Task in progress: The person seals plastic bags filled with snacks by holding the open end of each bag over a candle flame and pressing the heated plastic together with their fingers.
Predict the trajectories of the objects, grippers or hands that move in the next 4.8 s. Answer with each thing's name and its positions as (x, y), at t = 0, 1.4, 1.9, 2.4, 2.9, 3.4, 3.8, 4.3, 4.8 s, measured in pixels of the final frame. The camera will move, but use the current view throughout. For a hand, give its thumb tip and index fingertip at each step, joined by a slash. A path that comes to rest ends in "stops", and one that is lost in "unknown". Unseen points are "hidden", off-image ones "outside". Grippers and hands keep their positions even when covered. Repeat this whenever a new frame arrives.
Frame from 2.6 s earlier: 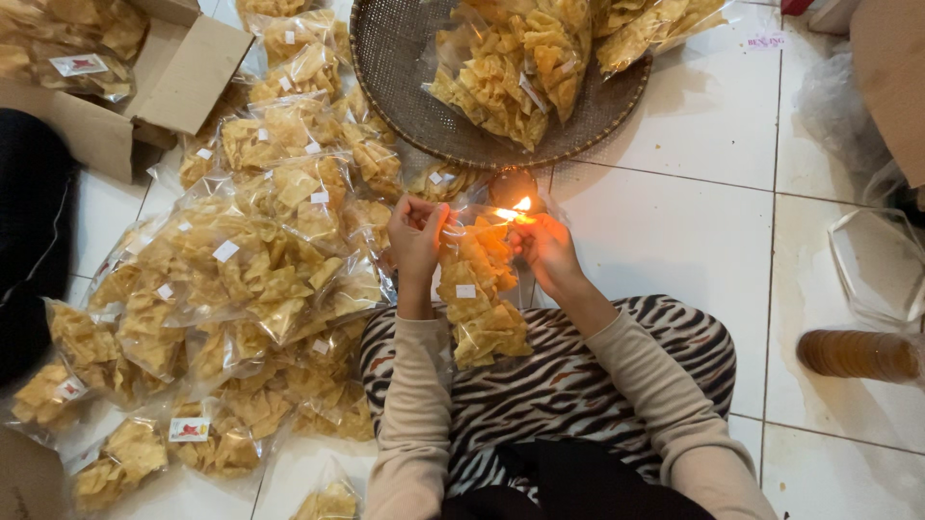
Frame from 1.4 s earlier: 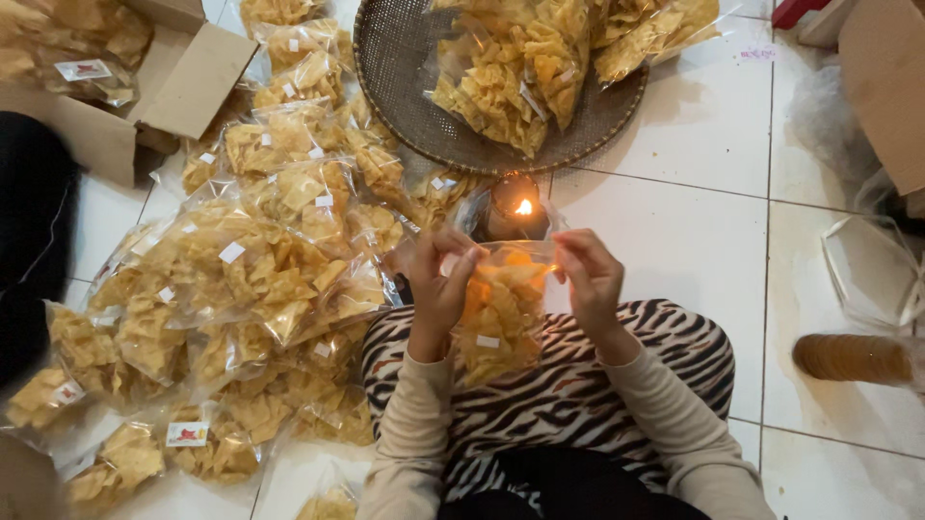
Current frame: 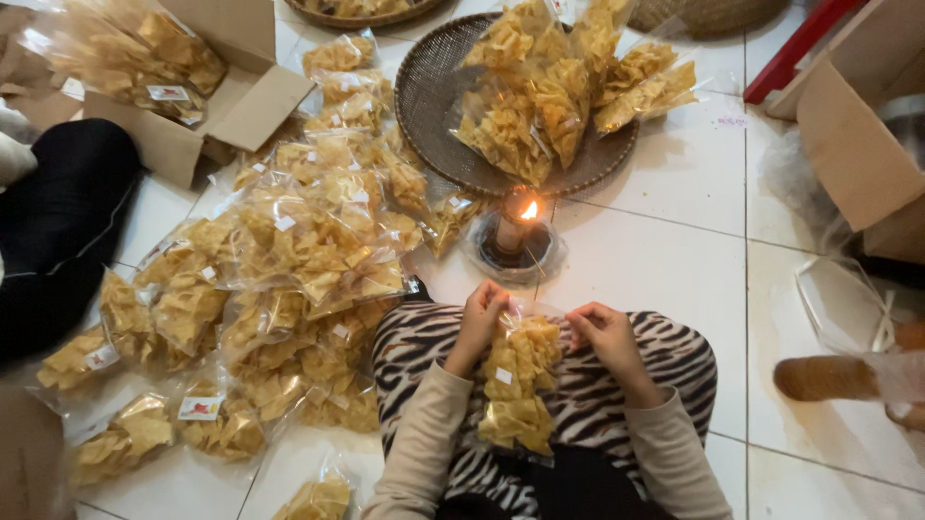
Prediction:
clear plastic bag of yellow chips: (520, 378) (325, 429) stops
left hand: (506, 295)/(505, 300) (434, 345)/(414, 315) (438, 342)/(416, 311) (561, 336)/(547, 316) (627, 341)/(612, 336) stops
right hand: (573, 317)/(570, 320) (591, 327)/(578, 314) (590, 313)/(579, 307) (589, 230)/(580, 229) (578, 224)/(587, 193) (563, 211)/(570, 200) (556, 211)/(557, 200) (562, 208)/(569, 193) (685, 169)/(726, 154)

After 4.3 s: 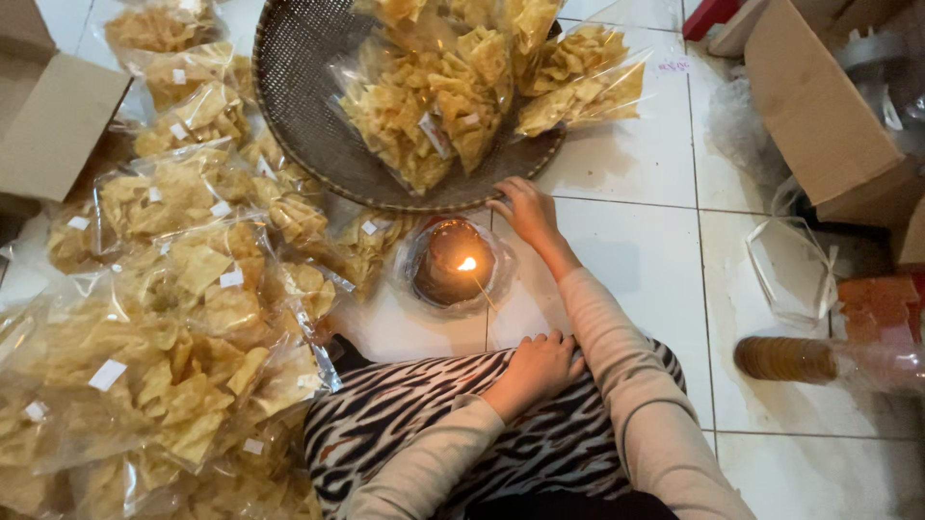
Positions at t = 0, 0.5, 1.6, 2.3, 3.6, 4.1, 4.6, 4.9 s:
clear plastic bag of yellow chips: (582, 100) (582, 100) (664, 493) (506, 334) (514, 371) (508, 361) (498, 355) (505, 371)
left hand: (584, 360)/(568, 347) (588, 360)/(569, 348) (554, 370)/(560, 308) (500, 341)/(492, 289) (520, 375)/(510, 321) (518, 370)/(508, 318) (516, 368)/(500, 300) (523, 396)/(512, 317)
right hand: (495, 204)/(502, 184) (628, 136)/(671, 113) (773, 356)/(745, 357) (558, 374)/(542, 301) (542, 346)/(542, 342) (533, 328)/(529, 326) (521, 345)/(519, 329) (521, 342)/(520, 324)

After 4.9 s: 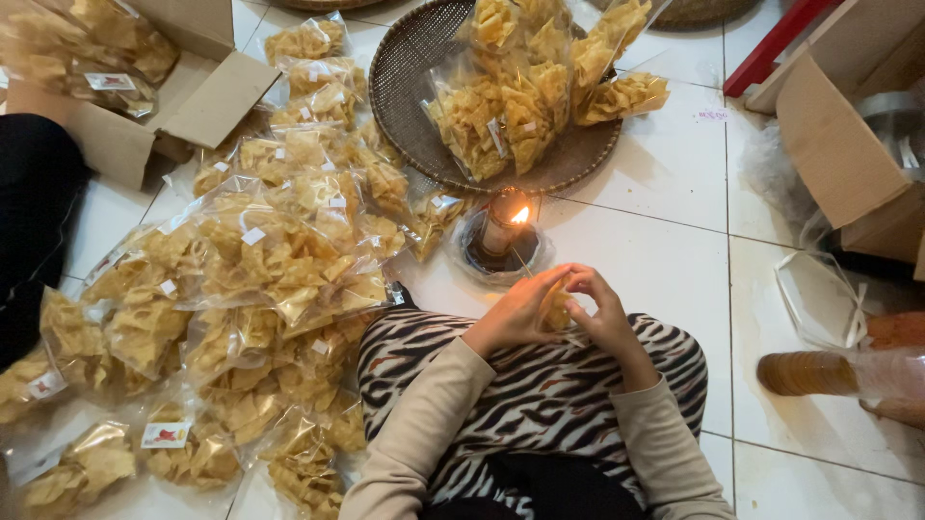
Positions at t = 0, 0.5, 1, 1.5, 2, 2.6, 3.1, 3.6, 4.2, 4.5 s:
clear plastic bag of yellow chips: (555, 306) (555, 306) (556, 309) (540, 294) (544, 304) (542, 305) (536, 306) (536, 303) (533, 307) (527, 306)
left hand: (565, 342)/(565, 266) (562, 325)/(565, 277) (557, 309)/(562, 285) (531, 281)/(533, 266) (546, 298)/(546, 278) (537, 285)/(541, 282) (533, 283)/(535, 284) (523, 280)/(524, 275) (513, 286)/(510, 288) (510, 285)/(507, 287)
right hand: (567, 302)/(568, 287) (561, 304)/(562, 289) (561, 305)/(565, 295) (586, 289)/(575, 264) (557, 293)/(570, 260) (567, 285)/(561, 283) (564, 286)/(559, 287) (576, 281)/(573, 283) (579, 285)/(575, 293) (572, 281)/(577, 301)

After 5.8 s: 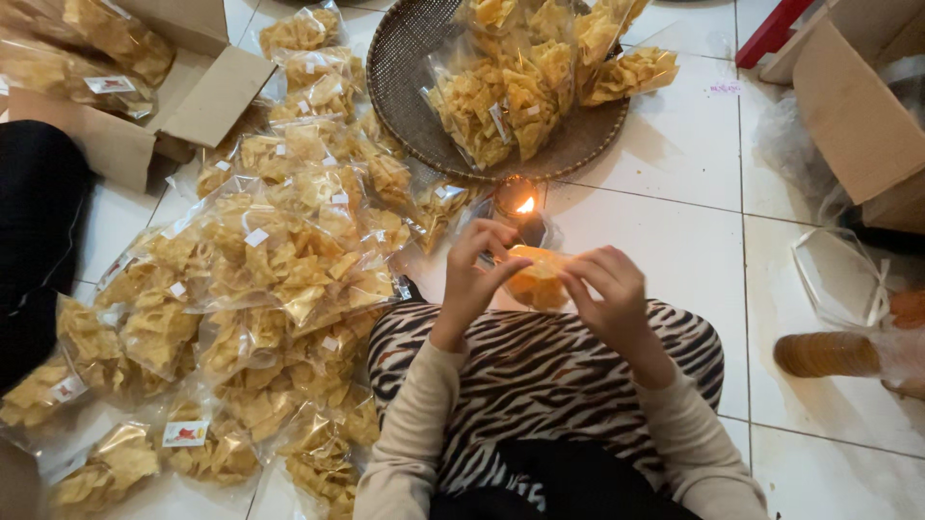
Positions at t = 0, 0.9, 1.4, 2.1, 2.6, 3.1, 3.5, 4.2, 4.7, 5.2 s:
clear plastic bag of yellow chips: (538, 279) (524, 308) (520, 304) (527, 305) (534, 303) (539, 305) (547, 309) (554, 312) (549, 316) (529, 302)
left hand: (529, 262)/(504, 258) (515, 237)/(509, 239) (506, 231)/(500, 232) (522, 231)/(508, 233) (525, 229)/(513, 234) (523, 229)/(514, 228) (526, 233)/(519, 232) (531, 232)/(524, 235) (529, 244)/(531, 247) (508, 227)/(505, 232)
right hand: (563, 272)/(570, 268) (546, 236)/(542, 243) (537, 229)/(539, 239) (553, 233)/(552, 240) (564, 238)/(565, 246) (574, 242)/(574, 246) (582, 248)/(582, 252) (590, 250)/(590, 255) (562, 239)/(561, 245) (548, 231)/(547, 242)

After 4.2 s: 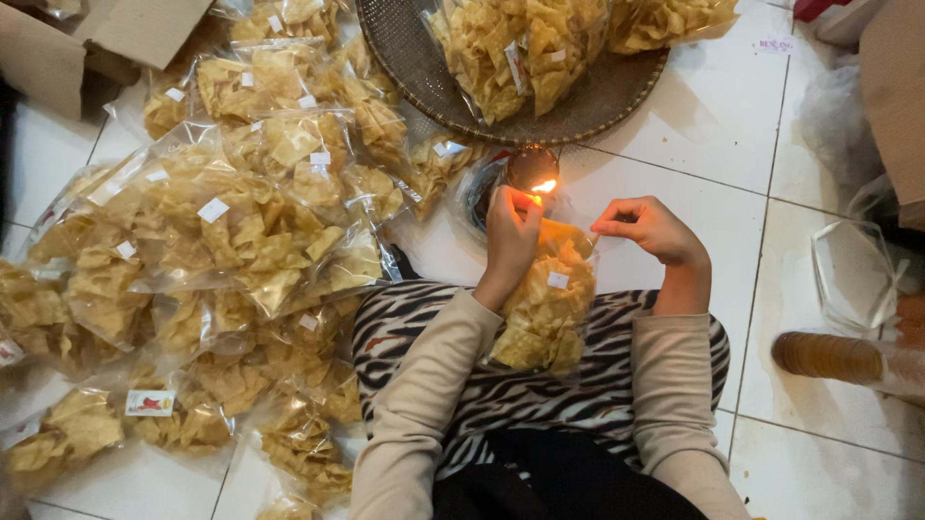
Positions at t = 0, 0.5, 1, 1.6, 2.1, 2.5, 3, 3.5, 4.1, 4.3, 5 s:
clear plastic bag of yellow chips: (549, 295) (543, 297) (523, 280) (516, 275) (512, 275) (511, 274) (509, 275) (506, 276) (503, 276) (502, 276) (496, 278)
left hand: (535, 202)/(526, 204) (530, 211)/(531, 214) (508, 190)/(504, 195) (503, 186)/(497, 190) (499, 186)/(491, 191) (497, 184)/(488, 188) (492, 184)/(481, 189) (488, 184)/(479, 189) (482, 185)/(475, 190) (481, 183)/(474, 187) (473, 185)/(466, 189)
right hand: (598, 228)/(598, 232) (570, 214)/(567, 220) (555, 203)/(551, 214) (554, 197)/(551, 207) (555, 200)/(556, 207) (555, 200)/(554, 205) (552, 201)/(557, 209) (549, 201)/(553, 210) (544, 203)/(549, 214) (543, 202)/(546, 212) (543, 207)/(540, 211)

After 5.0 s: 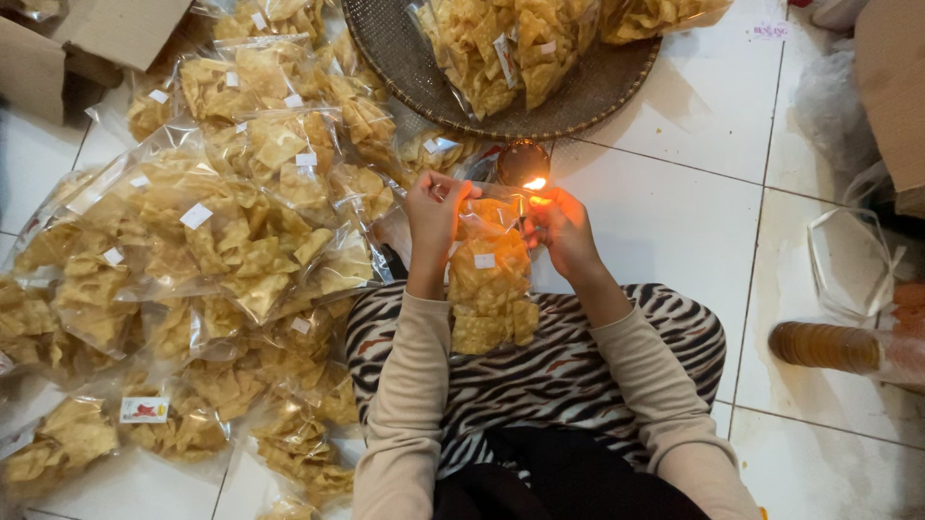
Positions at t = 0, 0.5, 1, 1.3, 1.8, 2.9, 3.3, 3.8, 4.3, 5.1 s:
clear plastic bag of yellow chips: (491, 276) (488, 274) (486, 274) (485, 273) (484, 276) (502, 288) (505, 293) (505, 296) (498, 320) (296, 136)
left hand: (465, 180)/(458, 184) (459, 179)/(452, 184) (456, 177)/(447, 182) (453, 177)/(444, 182) (450, 180)/(442, 183) (484, 198)/(478, 197) (493, 203)/(480, 205) (501, 210)/(486, 209) (474, 241)/(456, 250) (267, 203)/(292, 203)
right hand: (538, 201)/(535, 206) (531, 201)/(533, 207) (530, 199)/(530, 205) (530, 200)/(529, 205) (528, 199)/(529, 207) (566, 231)/(559, 209) (565, 230)/(551, 211) (556, 238)/(539, 210) (549, 246)/(556, 248) (507, 288)/(510, 282)

